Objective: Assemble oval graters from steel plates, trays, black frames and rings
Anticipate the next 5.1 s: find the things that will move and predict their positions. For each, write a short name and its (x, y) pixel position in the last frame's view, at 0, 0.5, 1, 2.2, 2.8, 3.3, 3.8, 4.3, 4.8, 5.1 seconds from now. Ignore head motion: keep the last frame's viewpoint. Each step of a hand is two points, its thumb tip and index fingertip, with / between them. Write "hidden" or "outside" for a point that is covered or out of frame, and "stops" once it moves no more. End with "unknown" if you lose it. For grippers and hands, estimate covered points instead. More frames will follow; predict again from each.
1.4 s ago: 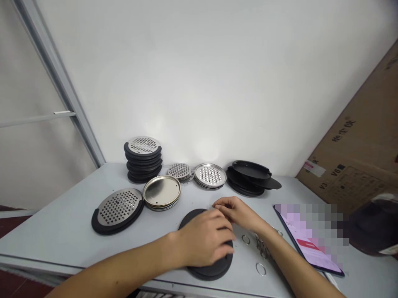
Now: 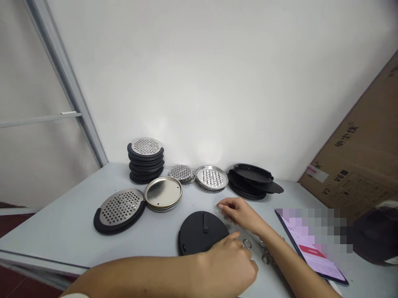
small metal ring: hidden hidden hidden hidden hidden hidden (248, 245) (218, 206) (204, 204) (194, 200)
metal wire hook: hidden (247, 263) (248, 262) (248, 262) (248, 262) (248, 263) (252, 263) (230, 213) (213, 208) (214, 211)
left hand: (243, 275)/(243, 272) (251, 278)/(246, 256) (242, 273)/(239, 262) (260, 260)/(254, 253) (267, 243)/(260, 251) (256, 277)/(253, 259) (252, 268)/(247, 262) (230, 218)/(227, 216) (214, 209)/(212, 213) (209, 200)/(209, 206)
right hand: (219, 206)/(220, 212) (220, 205)/(220, 212) (220, 205)/(220, 212) (220, 204)/(221, 211) (220, 203)/(222, 211) (221, 202)/(222, 210) (221, 202)/(222, 210) (228, 190)/(225, 197) (214, 206)/(213, 208) (214, 202)/(215, 210)

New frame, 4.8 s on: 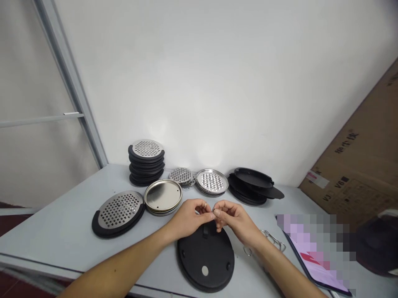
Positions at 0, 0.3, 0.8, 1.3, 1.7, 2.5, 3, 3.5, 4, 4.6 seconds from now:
small metal ring: (205, 209) (195, 205) (208, 207) (207, 208) (207, 208) (208, 209) (209, 210) (209, 209) (211, 212) (207, 209)
metal wire hook: (215, 213) (215, 216) (213, 212) (212, 212) (211, 210) (215, 204) (212, 207) (212, 209) (213, 214) (210, 213)
left hand: (215, 215)/(213, 218) (210, 205)/(210, 211) (212, 206)/(210, 214) (211, 204)/(208, 211) (211, 205)/(208, 214) (209, 203)/(209, 213) (213, 210)/(213, 220) (211, 205)/(210, 212) (212, 209)/(208, 218) (207, 203)/(204, 210)
right hand: (215, 211)/(214, 213) (216, 207)/(216, 215) (213, 213)/(209, 206) (213, 215)/(207, 209) (214, 214)/(205, 206) (218, 209)/(211, 206) (217, 210)/(210, 209) (216, 211)/(211, 219) stops

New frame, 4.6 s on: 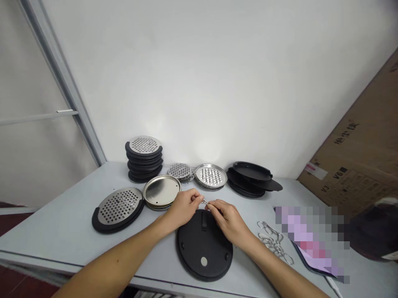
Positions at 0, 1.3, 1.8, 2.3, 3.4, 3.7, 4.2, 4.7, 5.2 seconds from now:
small metal ring: (205, 203) (207, 199) (206, 201) (204, 208) stops
left hand: (204, 196)/(201, 203) (209, 201)/(208, 203) (205, 200)/(204, 196) (203, 207)/(206, 208) (197, 210)/(201, 214) (197, 211)/(201, 216) (200, 211)/(204, 217) (202, 211)/(206, 215) (200, 207)/(206, 209)
right hand: (210, 204)/(207, 214) (209, 205)/(206, 199) (211, 202)/(207, 204) (210, 208)/(205, 209) (212, 214)/(209, 219) (212, 214)/(207, 217) (214, 215)/(210, 221) (215, 215)/(212, 220) (214, 212)/(207, 212)

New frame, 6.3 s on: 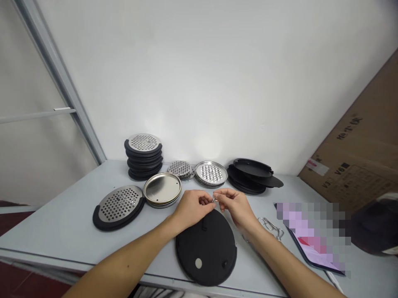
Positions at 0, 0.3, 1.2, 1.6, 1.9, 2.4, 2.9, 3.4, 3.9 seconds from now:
black-framed oval grater: (206, 247) (205, 245) (189, 223) (201, 229) (202, 245) (204, 241) (205, 234) (207, 214) (209, 227)
small metal ring: (214, 201) (215, 199) hidden hidden hidden (194, 197) hidden hidden hidden
left hand: (215, 204)/(215, 206) (215, 201)/(220, 210) (198, 177)/(205, 180) (205, 183)/(209, 187) (203, 193)/(204, 195) (202, 190)/(203, 191) (199, 190)/(202, 186) (204, 195)/(208, 186) (204, 208)/(209, 191)
right hand: (214, 193)/(214, 195) (214, 193)/(213, 193) (204, 219)/(196, 208) (212, 207)/(203, 211) (209, 223)/(196, 208) (212, 217)/(198, 203) (213, 212)/(199, 200) (217, 201)/(209, 186) (217, 208)/(208, 191)

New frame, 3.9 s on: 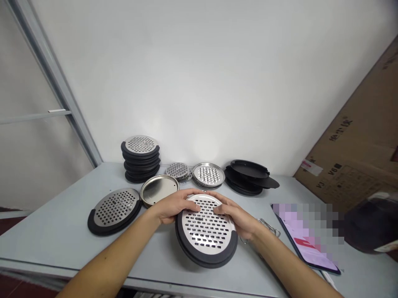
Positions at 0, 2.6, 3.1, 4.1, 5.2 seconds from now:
black-framed oval grater: (206, 229) (114, 204) stops
oval steel tray: (159, 190) (159, 190) (160, 189) (177, 186) (204, 229)
left hand: (201, 210)/(207, 193) (119, 187)/(117, 189) (143, 186)/(144, 186) (159, 175)/(162, 176) (184, 208)/(188, 211)
right hand: (214, 211)/(206, 193) (206, 215)/(196, 209) (206, 214)/(197, 209) (211, 196)/(207, 199) (210, 203)/(206, 204)

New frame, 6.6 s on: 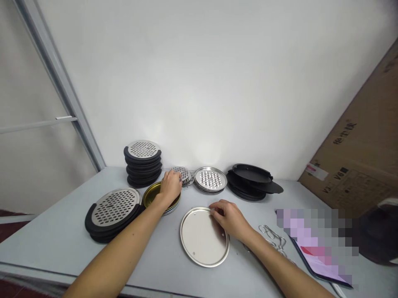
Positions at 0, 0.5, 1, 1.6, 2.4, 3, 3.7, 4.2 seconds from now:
perforated steel plate: (179, 173) (183, 172) (211, 204) (207, 215) (205, 235) stops
left hand: (181, 182)/(181, 178) (185, 178)/(184, 176) (210, 223)/(211, 218) (194, 194)/(197, 193) (197, 232)/(202, 211) (197, 244)/(203, 215) stops
right hand: (214, 210)/(208, 209) (213, 209)/(209, 208) (226, 189)/(220, 198) (219, 200)/(212, 202) (216, 221)/(212, 218) (214, 220)/(211, 219) stops

